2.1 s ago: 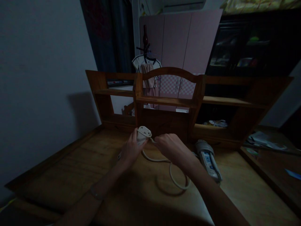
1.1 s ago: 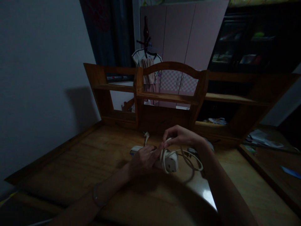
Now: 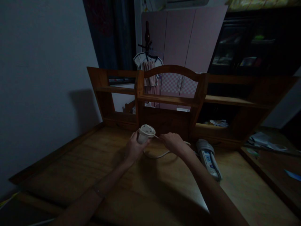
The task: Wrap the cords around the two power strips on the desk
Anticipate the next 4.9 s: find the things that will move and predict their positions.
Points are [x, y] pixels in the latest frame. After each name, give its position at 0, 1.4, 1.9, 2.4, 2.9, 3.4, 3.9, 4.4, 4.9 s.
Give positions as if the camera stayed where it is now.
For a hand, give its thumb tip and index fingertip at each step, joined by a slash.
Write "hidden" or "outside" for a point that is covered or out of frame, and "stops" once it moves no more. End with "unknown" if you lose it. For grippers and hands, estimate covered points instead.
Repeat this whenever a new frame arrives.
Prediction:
cream-white power strip with cord: [144, 137] [162, 158] [162, 158] [155, 147] [151, 143] [154, 149] [154, 147] [154, 145] [154, 141]
left hand: [150, 139]/[143, 130] [157, 158]/[162, 146] [161, 163]/[158, 144] [159, 154]/[153, 136] [154, 149]/[149, 133] [158, 154]/[153, 137] [157, 152]/[154, 135] [154, 153]/[155, 134] [155, 150]/[149, 130]
right hand: [163, 140]/[162, 141] [158, 150]/[159, 146] [164, 139]/[161, 137] [162, 134]/[163, 139] [153, 134]/[151, 123] [157, 157]/[153, 138] [158, 155]/[157, 138] [159, 152]/[156, 134] [165, 124]/[163, 133]

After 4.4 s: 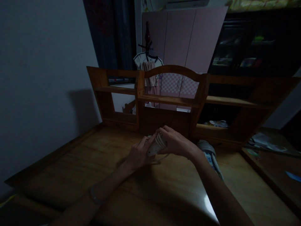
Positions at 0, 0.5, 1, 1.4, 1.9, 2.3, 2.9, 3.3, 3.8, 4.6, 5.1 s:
cream-white power strip with cord: [155, 146] [155, 142] [150, 139] [149, 139] [149, 138] [150, 140] [147, 138] [148, 136] [127, 134] [146, 134] [161, 147]
left hand: [155, 154]/[155, 135] [156, 151]/[150, 131] [154, 146]/[145, 130] [152, 145]/[143, 130] [152, 146]/[144, 130] [153, 147]/[145, 130] [151, 144]/[142, 129] [149, 143]/[141, 126] unknown
right hand: [160, 153]/[157, 135] [166, 125]/[164, 134] [163, 128]/[160, 137] [160, 139]/[156, 137] [159, 136]/[159, 137] [162, 138]/[162, 140] [161, 140]/[159, 142] [159, 139]/[157, 143] [147, 146]/[148, 151] [172, 129]/[170, 129] [178, 136]/[173, 139]

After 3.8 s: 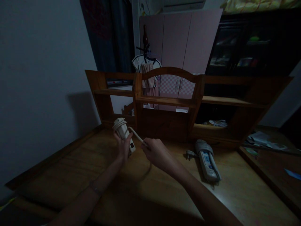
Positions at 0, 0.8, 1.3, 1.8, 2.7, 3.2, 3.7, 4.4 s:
cream-white power strip with cord: [124, 136] [143, 135] [157, 147] [175, 167] [156, 146] [148, 145] [149, 143] [151, 143]
right hand: [144, 147]/[145, 151] [167, 129]/[166, 129] [172, 136]/[167, 139] [168, 141]/[166, 143] [167, 131]/[165, 134] [159, 136]/[163, 140] [154, 140]/[163, 143] [152, 145]/[155, 124]

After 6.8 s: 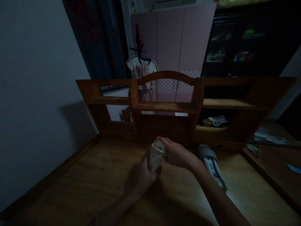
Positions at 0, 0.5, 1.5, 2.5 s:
left hand: [159, 166]/[150, 147] [157, 167]/[151, 148] [157, 166]/[150, 146] [158, 166]/[155, 155]
right hand: [167, 159]/[157, 139] [152, 155]/[154, 144] [161, 140]/[157, 140] [153, 151]/[153, 137]

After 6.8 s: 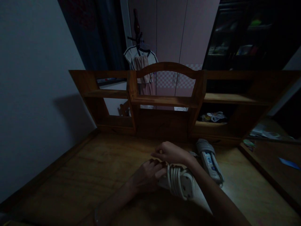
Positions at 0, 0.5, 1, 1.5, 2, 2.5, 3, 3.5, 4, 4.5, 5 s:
cream-white power strip with cord: [172, 180] [171, 177] [160, 158] [149, 151] [150, 151] [147, 155] [147, 155] [147, 155] [148, 155] [146, 153] [184, 166]
left hand: [162, 180]/[168, 172] [163, 181]/[169, 166] [162, 168]/[155, 147] [155, 154]/[145, 143] [156, 157]/[144, 144] [150, 153]/[152, 151] [148, 154]/[155, 155] [144, 152]/[151, 154] [150, 152]/[155, 152] [151, 151]/[146, 144] [192, 183]/[172, 153]
right hand: [154, 157]/[160, 160] [154, 152]/[161, 157] [167, 131]/[167, 135] [149, 150]/[155, 127] [148, 146]/[154, 130] [152, 145]/[152, 130] [159, 142]/[154, 135] [163, 144]/[162, 139] [158, 146]/[156, 138] [153, 143]/[156, 140] [185, 163]/[193, 148]

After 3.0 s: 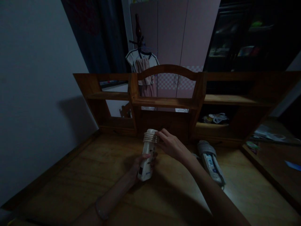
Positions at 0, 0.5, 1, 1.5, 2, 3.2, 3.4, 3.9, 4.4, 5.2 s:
cream-white power strip with cord: [148, 156] [147, 156] [149, 156] [146, 154] [184, 167] [231, 161] [236, 160] [229, 158] [234, 161] hidden
left hand: [149, 155]/[155, 156] [144, 153]/[151, 155] [150, 153]/[155, 153] [151, 152]/[146, 145] [192, 185]/[172, 154] [168, 167]/[167, 151] [169, 170]/[169, 153] [170, 173]/[169, 155] stops
right hand: [159, 143]/[155, 136] [163, 145]/[163, 140] [158, 147]/[156, 139] [153, 144]/[156, 141] [184, 164]/[193, 149] unknown

